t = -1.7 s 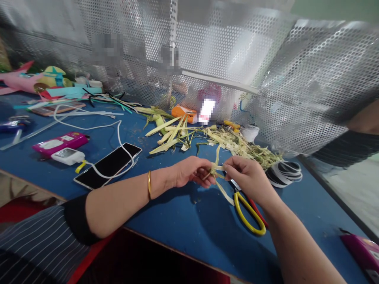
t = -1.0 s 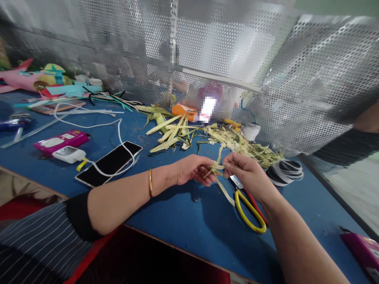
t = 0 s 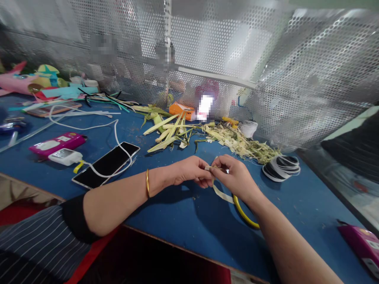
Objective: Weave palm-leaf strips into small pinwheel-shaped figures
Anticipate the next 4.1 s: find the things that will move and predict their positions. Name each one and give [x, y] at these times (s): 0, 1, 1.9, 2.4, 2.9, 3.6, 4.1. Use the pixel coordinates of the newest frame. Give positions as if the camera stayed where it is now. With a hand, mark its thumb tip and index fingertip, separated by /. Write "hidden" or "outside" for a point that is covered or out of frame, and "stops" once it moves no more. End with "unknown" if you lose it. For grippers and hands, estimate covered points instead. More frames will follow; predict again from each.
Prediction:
woven palm-leaf pinwheel: [211, 170] [215, 181] [219, 189] [221, 189] [216, 169] [209, 152] [207, 153]
left hand: [215, 180]/[213, 181] [216, 189]/[209, 195] [214, 199]/[216, 208] [226, 199]/[221, 208] [223, 178]/[223, 184] [212, 155]/[216, 154] [213, 159]/[216, 157]
right hand: [213, 168]/[214, 173] [211, 164]/[215, 170] [222, 155]/[223, 159] [234, 149]/[233, 152] [215, 157]/[220, 170] [220, 156]/[219, 166] [202, 164]/[204, 172]

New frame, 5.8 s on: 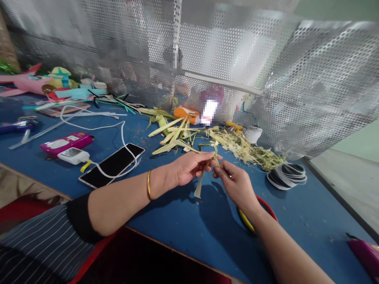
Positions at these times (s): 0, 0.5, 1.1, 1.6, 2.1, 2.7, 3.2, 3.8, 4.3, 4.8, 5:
woven palm-leaf pinwheel: [214, 157] [213, 161] [219, 173] [220, 172] [222, 181] [225, 187] [226, 192] [228, 185] [226, 187] [223, 192] [221, 171]
left hand: [215, 154]/[220, 159] [214, 154]/[217, 162] [226, 179]/[219, 183] [225, 166]/[222, 177] [226, 182]/[221, 188] [233, 184]/[225, 197] [238, 195]/[225, 205] [228, 189]/[229, 187] [233, 184]/[229, 194] [230, 196]/[229, 201] [225, 168]/[224, 178]
right hand: [216, 166]/[217, 176] [213, 176]/[216, 185] [221, 164]/[224, 172] [226, 161]/[230, 170] [223, 164]/[224, 169] [219, 165]/[225, 173] [218, 167]/[224, 174] [228, 161]/[235, 168] [223, 163]/[230, 171] [217, 168]/[222, 175] [235, 159]/[233, 160]

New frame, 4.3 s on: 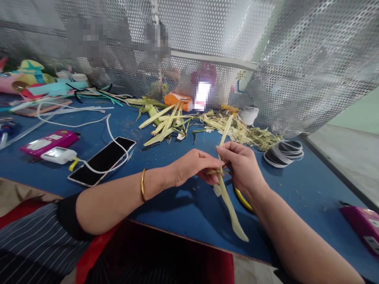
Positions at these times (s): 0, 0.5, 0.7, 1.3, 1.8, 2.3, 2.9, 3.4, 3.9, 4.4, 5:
woven palm-leaf pinwheel: [220, 170] [217, 176] [214, 156] [208, 146] [208, 148] [206, 149] [208, 143] [212, 156] [214, 157] [215, 169] [215, 173]
left hand: [226, 167]/[223, 177] [224, 179]/[223, 185] [218, 152]/[217, 163] [212, 149]/[214, 146] [214, 149]/[212, 145] [212, 150]/[211, 146] [209, 147]/[210, 143] [219, 158]/[215, 159] [218, 159]/[215, 161] [221, 172]/[220, 176] [222, 178]/[222, 183]
right hand: [215, 147]/[223, 154] [210, 153]/[215, 159] [226, 141]/[225, 142] [206, 152]/[207, 160] [209, 156]/[211, 164] [207, 160]/[210, 168] [221, 146]/[217, 155] [213, 150]/[217, 155] [214, 148]/[218, 156] [205, 156]/[208, 160] [209, 152]/[214, 158]

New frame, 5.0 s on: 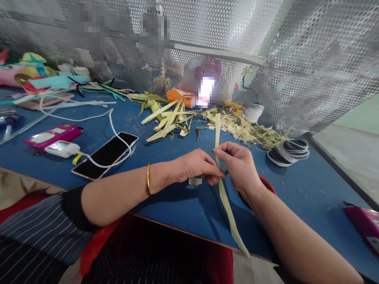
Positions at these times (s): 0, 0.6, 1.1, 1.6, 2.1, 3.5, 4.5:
woven palm-leaf pinwheel: [219, 170] [210, 148] [207, 141] [204, 137] [191, 130] [211, 141] [208, 157]
left hand: [226, 175]/[225, 180] [213, 147]/[212, 147] [210, 139]/[212, 139] [209, 137]/[208, 137] [198, 126]/[196, 127] [215, 151]/[215, 150] [219, 153]/[215, 160]
right hand: [213, 149]/[217, 155] [212, 154]/[217, 165] [217, 148]/[215, 153] [201, 158]/[204, 170] [198, 165]/[203, 178] [225, 144]/[220, 146] [219, 146]/[214, 150]

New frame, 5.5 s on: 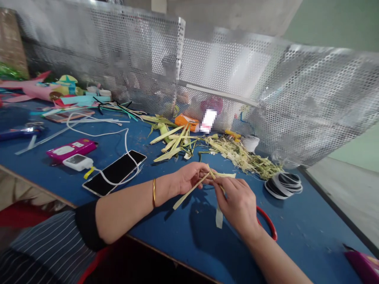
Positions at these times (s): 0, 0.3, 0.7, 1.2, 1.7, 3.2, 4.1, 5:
left hand: [212, 173]/[217, 174] [216, 173]/[217, 173] [223, 183]/[221, 182] [220, 174]/[220, 177] [213, 170]/[213, 169] [214, 175]/[215, 176] [215, 173]/[217, 175] [216, 178]/[218, 179]
right hand: [216, 182]/[214, 187] [207, 189]/[204, 183] [204, 191]/[201, 193] [222, 174]/[221, 177] [215, 176]/[216, 189] [217, 177]/[219, 180] [236, 167]/[233, 170] [221, 178]/[223, 190]

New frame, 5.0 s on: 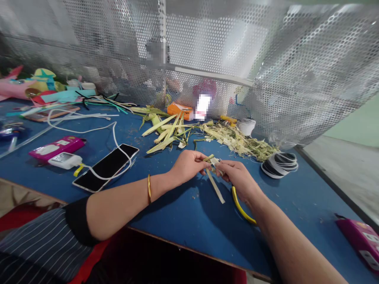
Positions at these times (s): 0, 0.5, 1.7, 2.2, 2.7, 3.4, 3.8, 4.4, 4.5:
woven palm-leaf pinwheel: [211, 163] [212, 165] [218, 178] [214, 175] [207, 170] [205, 158] [207, 160] [205, 157] [204, 155]
left hand: [210, 165]/[212, 165] [210, 170]/[213, 171] [223, 188]/[217, 194] [220, 181]/[221, 187] [213, 170]/[214, 175] [216, 165]/[211, 166] [211, 162]/[212, 164] [206, 156]/[209, 157] [206, 155]/[208, 156]
right hand: [214, 164]/[218, 176] [211, 164]/[213, 164] [227, 151]/[229, 159] [222, 153]/[222, 154] [218, 161]/[215, 164] [205, 171]/[201, 175] [198, 183]/[198, 187] [199, 184]/[190, 177] [204, 171]/[205, 159]

